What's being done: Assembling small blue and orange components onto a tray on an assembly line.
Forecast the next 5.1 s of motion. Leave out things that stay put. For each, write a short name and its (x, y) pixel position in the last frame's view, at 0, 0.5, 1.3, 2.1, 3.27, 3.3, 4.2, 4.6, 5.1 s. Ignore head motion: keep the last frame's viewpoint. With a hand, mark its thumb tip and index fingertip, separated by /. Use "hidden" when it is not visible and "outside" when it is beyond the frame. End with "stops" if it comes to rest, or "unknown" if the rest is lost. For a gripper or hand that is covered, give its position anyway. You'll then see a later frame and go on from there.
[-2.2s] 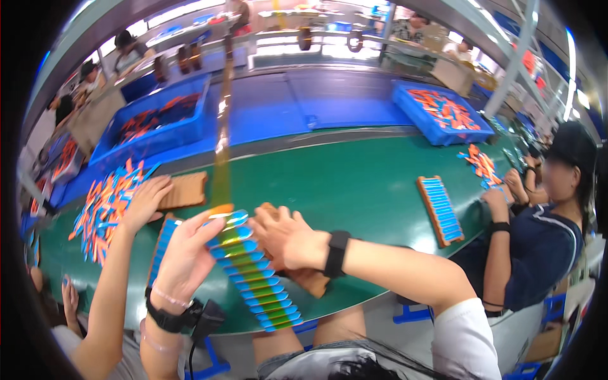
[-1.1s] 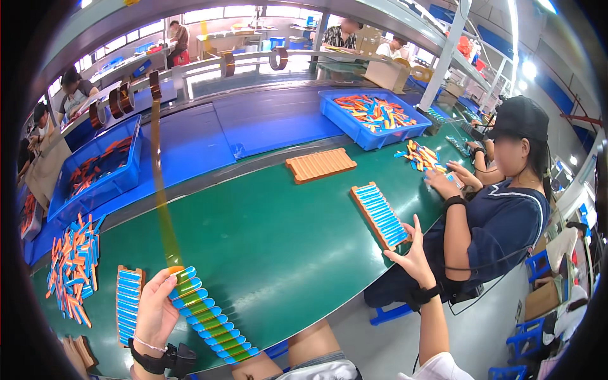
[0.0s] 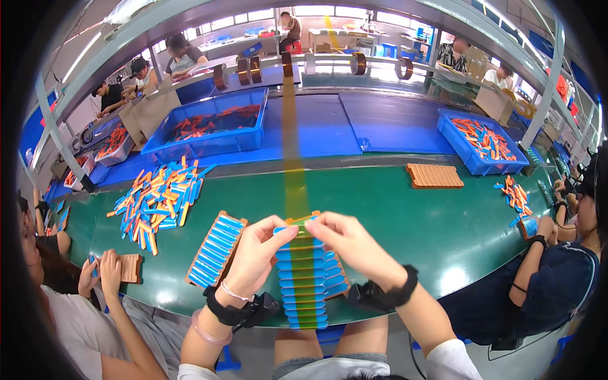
yellow tape strip with blue and orange pieces: (302, 275) (350, 334) (346, 342) (347, 338) (335, 305) (335, 306) (331, 283) (334, 282) (341, 285)
left hand: (292, 228)/(292, 234) (347, 338)/(342, 336) (326, 346)/(311, 313) (320, 339)/(321, 342) (302, 331)/(313, 322) (296, 327)/(308, 319) (315, 192)/(311, 194) (325, 201)/(331, 204) (331, 207)/(327, 208)
right hand: (308, 227)/(309, 236) (356, 332)/(355, 329) (357, 336)/(363, 325) (357, 331)/(374, 324) (349, 312)/(357, 300) (349, 312)/(357, 300) (342, 316)/(351, 301) (333, 287)/(342, 270) (332, 218)/(345, 207)

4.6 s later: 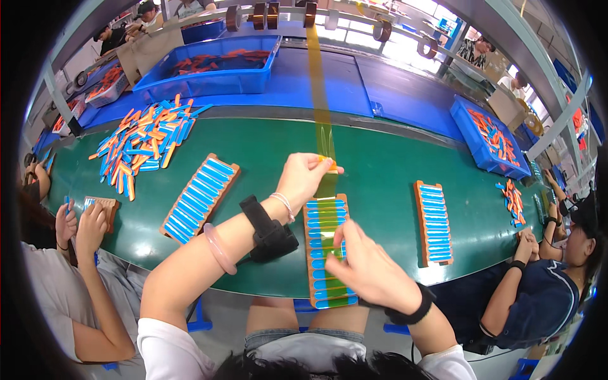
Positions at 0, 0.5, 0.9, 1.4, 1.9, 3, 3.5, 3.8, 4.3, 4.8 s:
yellow tape strip with blue and orange pieces: (328, 252) (334, 256) (335, 251) (333, 247) (270, 250) (289, 248) (339, 291) (333, 321) (335, 317) (334, 312)
orange grooved tray: (328, 249) (328, 249) (328, 249) (329, 245) (329, 188) (438, 154) stops
orange grooved tray: (200, 199) (200, 199) (200, 199) (200, 199) (200, 199) (213, 217) (302, 221) (316, 236) (333, 247) (330, 242)
left hand: (331, 159)/(336, 165) (336, 168)/(330, 169) (329, 146)/(330, 148) (308, 131)/(319, 135) (227, 202)/(237, 185) (206, 270)/(188, 228) (294, 275)/(282, 237) (309, 295)/(295, 256) (312, 317)/(305, 274) (306, 316)/(306, 319)
right hand: (330, 258)/(343, 240) (336, 180)/(352, 170) (368, 219)/(374, 195) (354, 217)/(360, 202) (307, 215)/(284, 182) (301, 200)/(291, 210) (349, 289)/(345, 292) (337, 322)/(337, 318) (344, 309)/(362, 300) (341, 303)/(362, 300)

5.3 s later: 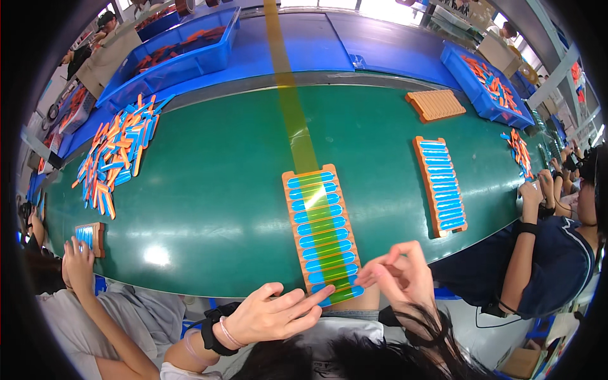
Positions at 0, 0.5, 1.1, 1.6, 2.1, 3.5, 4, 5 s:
yellow tape strip with blue and orange pieces: (337, 288) (319, 250) (320, 235) (328, 236) (327, 216) (323, 228) (278, 232) (346, 304)
orange grooved tray: (440, 186) (440, 186) (440, 186) (440, 186) (440, 186) (418, 196) (308, 199) (308, 199)
left hand: (308, 307)/(306, 312) (307, 306)/(316, 305) (302, 116)/(309, 123) (304, 129)/(309, 133) (286, 78)/(288, 88) (301, 153)/(309, 159) (244, 167)/(254, 174) (313, 291)/(300, 270)
right hand: (378, 263)/(393, 254) (337, 269)/(352, 257) (332, 247)/(346, 233) (305, 141)/(322, 133) (360, 133)/(339, 116) (428, 248)/(458, 203) (325, 230)/(333, 193) (351, 306)/(352, 302)

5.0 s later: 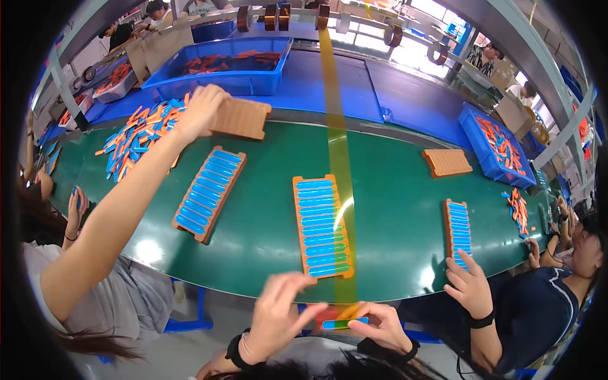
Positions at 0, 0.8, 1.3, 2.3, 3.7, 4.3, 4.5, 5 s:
yellow tape strip with blue and orange pieces: (344, 321) (343, 320) (343, 317) (339, 273) (333, 257) (288, 244) (291, 248) (302, 252)
orange grooved tray: (322, 226) (336, 256) (335, 253) (335, 253) (335, 253) (342, 181) (386, 160) (458, 160)
left hand: (319, 303)/(311, 284) (322, 319)/(310, 284) (317, 321)/(321, 313) (324, 264)/(334, 252) (335, 175)/(318, 177) (251, 155)/(271, 156) (259, 164)/(278, 164) (295, 192)/(307, 190)
right hand: (348, 324)/(350, 320) (354, 311)/(367, 301) (355, 309)/(373, 304) (346, 292)/(359, 283) (380, 225)/(387, 194) (291, 204)/(277, 184) (357, 173)/(340, 161) (454, 238)/(477, 196)

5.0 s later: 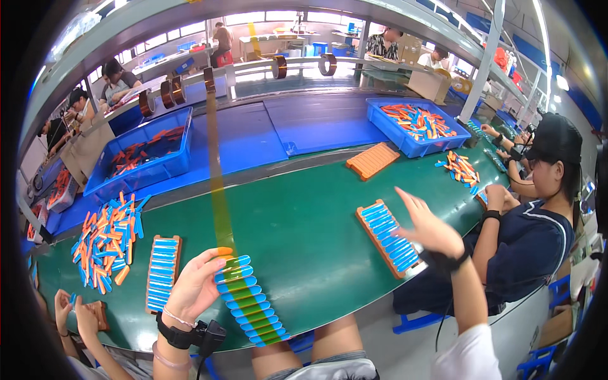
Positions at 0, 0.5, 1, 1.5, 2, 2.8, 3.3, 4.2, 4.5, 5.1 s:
yellow tape strip with blue and orange pieces: (249, 302) (250, 303) (246, 301) (294, 312) (324, 351) (318, 347) (316, 345) (290, 305) (282, 296) (291, 295)
orange grooved tray: (388, 237) (365, 263) (248, 272) (248, 272) (248, 272) (279, 291) stops
left hand: (222, 257)/(234, 251) (217, 264)/(230, 262) (219, 263)/(222, 265) (288, 314)/(285, 313) (276, 322)/(254, 301) (297, 351)/(273, 322) (287, 353)/(286, 353) (266, 274)/(256, 259) (249, 204)/(258, 208) (257, 215)/(264, 219)
right hand: (395, 236)/(401, 188) (372, 310)/(401, 260) (260, 283)/(265, 267) (298, 311)/(290, 307) (325, 348)/(320, 343) (322, 333)/(333, 324) (324, 335)/(335, 326) (299, 321)/(310, 306) (293, 322)/(303, 306) (262, 243)/(273, 232)

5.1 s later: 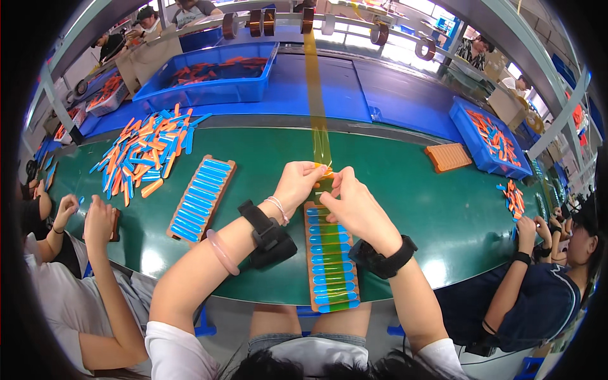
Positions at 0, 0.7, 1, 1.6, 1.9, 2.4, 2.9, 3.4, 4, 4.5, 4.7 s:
yellow tape strip with blue and orange pieces: (331, 258) (331, 263) (330, 258) (333, 256) (316, 242) (281, 255) stops
orange grooved tray: (331, 255) (331, 255) (331, 255) (331, 255) (346, 258) (336, 191) (374, 166) (379, 167) (379, 166) (395, 165) (427, 160)
left hand: (326, 165)/(330, 171) (313, 214)/(299, 155) (319, 198)/(305, 158) (321, 170)/(314, 175) (283, 135)/(304, 141) (227, 224)/(235, 199) (194, 269)/(152, 239) (190, 258)/(167, 225) (188, 251)/(172, 226) stops
right hand: (325, 195)/(338, 187) (328, 200)/(341, 194) (328, 199)/(340, 192) (363, 193)/(377, 183) (331, 225)/(342, 194) (319, 219)/(287, 196) (370, 177)/(342, 147) (353, 181)/(339, 151) (331, 196)/(328, 175) (355, 165)/(355, 153) (391, 154)/(390, 140)

